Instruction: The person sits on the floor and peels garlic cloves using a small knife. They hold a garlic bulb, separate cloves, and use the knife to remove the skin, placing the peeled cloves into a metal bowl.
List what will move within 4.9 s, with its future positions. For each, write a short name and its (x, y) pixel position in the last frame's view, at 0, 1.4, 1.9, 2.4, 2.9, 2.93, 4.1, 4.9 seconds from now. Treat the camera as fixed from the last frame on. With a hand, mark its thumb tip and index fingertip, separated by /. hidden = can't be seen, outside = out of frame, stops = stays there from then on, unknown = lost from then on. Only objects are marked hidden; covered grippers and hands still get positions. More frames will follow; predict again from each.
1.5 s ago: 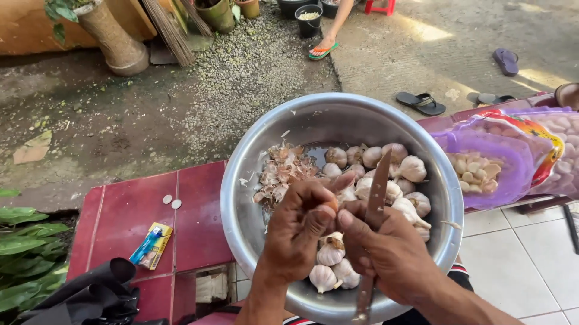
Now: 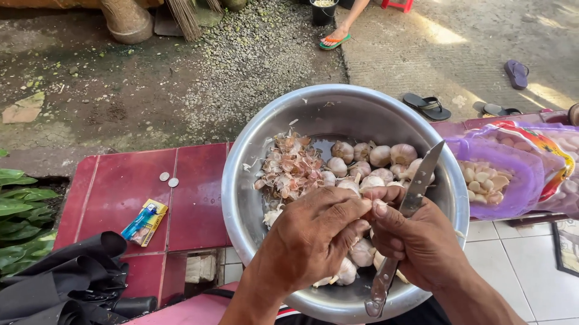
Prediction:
small metal knife: (402, 227) (412, 227) (401, 226) (416, 235) (409, 233) (409, 234) (464, 238) (546, 197)
garlic clove: (369, 209) (370, 210) (363, 203) (380, 212) (377, 209) (372, 209) (416, 218) (506, 181)
left hand: (365, 224)/(369, 204) (367, 223)/(364, 215) (342, 197)/(345, 204) (368, 217)/(362, 222) (363, 217)/(360, 184) (365, 218)/(362, 188) (294, 187)/(313, 164) (310, 190)/(325, 171)
right hand: (376, 207)/(369, 198) (384, 217)/(378, 197) (368, 217)/(366, 197) (382, 221)/(380, 218) (384, 217)/(378, 199) (383, 216)/(376, 201) (426, 230)/(414, 212) (511, 181)/(507, 172)

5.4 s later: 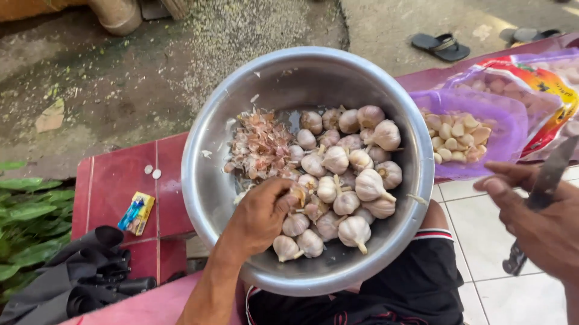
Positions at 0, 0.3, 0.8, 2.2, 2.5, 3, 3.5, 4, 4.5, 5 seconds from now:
small metal knife: (539, 203) (400, 216) (312, 224) (351, 255) (352, 259) (348, 215) (344, 221) (359, 227) (360, 226) (373, 222)
garlic clove: (298, 193) (279, 169) (269, 194) (298, 202) (303, 201) (302, 202) (312, 211) (307, 214) (309, 211) (338, 206)
left hand: (295, 198)/(296, 198) (267, 174)/(282, 153) (257, 209)/(274, 177) (280, 211)/(292, 188) (284, 215)/(284, 198) (283, 218)/(291, 205) (282, 220)/(292, 219) (288, 216)/(285, 210) (287, 208)/(275, 202) (286, 212)/(289, 198)
right hand: (492, 180)/(486, 165) (384, 210)/(374, 231) (295, 225)/(294, 179) (319, 208)/(316, 205) (320, 210)/(315, 211) (305, 203)/(319, 189) (315, 214)/(320, 181) (323, 218)/(330, 202) (323, 219)/(325, 202) (343, 212)/(341, 198)

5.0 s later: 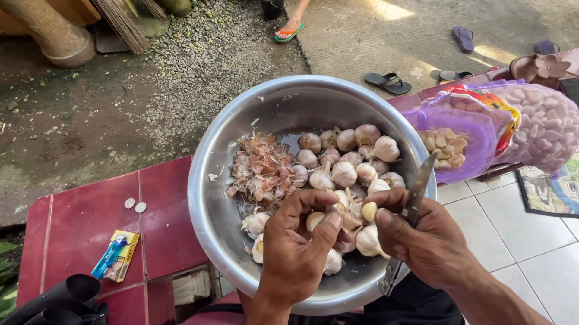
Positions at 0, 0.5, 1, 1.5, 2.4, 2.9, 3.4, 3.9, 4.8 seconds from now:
small metal knife: (408, 221) (473, 175) (395, 221) (398, 224) (397, 226) (390, 223) (380, 221) (365, 211) (366, 228)
garlic clove: (316, 221) (315, 195) (339, 208) (352, 210) (358, 216) (348, 206) (337, 207) (321, 204) (331, 202)
left hand: (338, 216)/(336, 203) (310, 195)/(313, 185) (343, 220)/(340, 198) (348, 223)/(352, 209) (355, 225)/(347, 205) (337, 212)/(336, 212) (329, 205)/(325, 206) (305, 196)/(308, 183) (310, 213)/(316, 195)
right hand: (378, 215)/(370, 203) (437, 149)/(444, 135) (345, 225)/(343, 200) (364, 227)/(345, 197) (371, 221)/(372, 201) (353, 222)/(356, 207) (339, 223)/(354, 194) (324, 209)/(331, 204) (346, 203)/(336, 208)

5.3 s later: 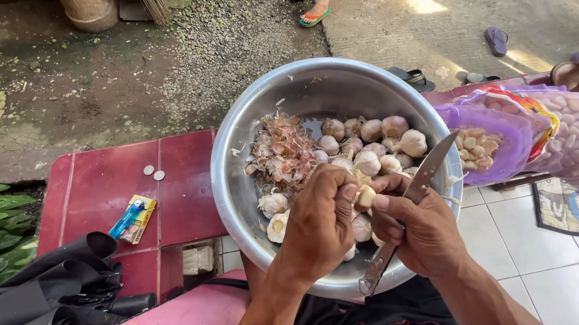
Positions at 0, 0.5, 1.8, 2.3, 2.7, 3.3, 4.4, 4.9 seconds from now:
small metal knife: (405, 212) (414, 210) (458, 203) (366, 204) (372, 210) (366, 210) (379, 231) (372, 213)
garlic clove: hidden hidden (322, 173) (345, 187) (345, 185) (345, 193) (345, 188) (329, 178)
left hand: (346, 186)/(350, 193) (357, 189)/(357, 192) (317, 179)/(322, 164) (330, 192)/(332, 172) (335, 192)/(335, 173) (349, 212)/(345, 191) (343, 190)/(334, 173) (332, 194)/(323, 180)
right hand: (377, 199)/(376, 190) (368, 197)/(365, 189) (424, 173)/(413, 151) (351, 212)/(344, 172) (356, 217)/(346, 178) (363, 224)/(353, 194) (361, 194)/(353, 177) (343, 179)/(334, 165)

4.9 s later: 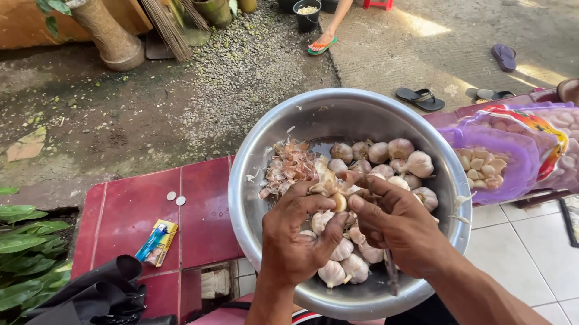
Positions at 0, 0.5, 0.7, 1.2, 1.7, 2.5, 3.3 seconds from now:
small metal knife: (382, 235) (360, 205) (367, 202) (369, 204) (375, 207) (541, 185) (552, 221)
garlic clove: (338, 201) (320, 203) (335, 201) (336, 203) (343, 207) (499, 180) hidden
left hand: (341, 217)/(332, 204) (303, 198)/(304, 202) (301, 191)/(303, 189) (337, 216)/(333, 181) (304, 199)/(301, 198) (300, 192)/(293, 181) (346, 234)/(341, 212)
right hand: (351, 202)/(343, 189) (331, 211)/(334, 180) (342, 208)/(345, 175) (345, 204)/(332, 162) (347, 206)/(325, 177) (489, 188)/(500, 183) (512, 214)/(516, 199)

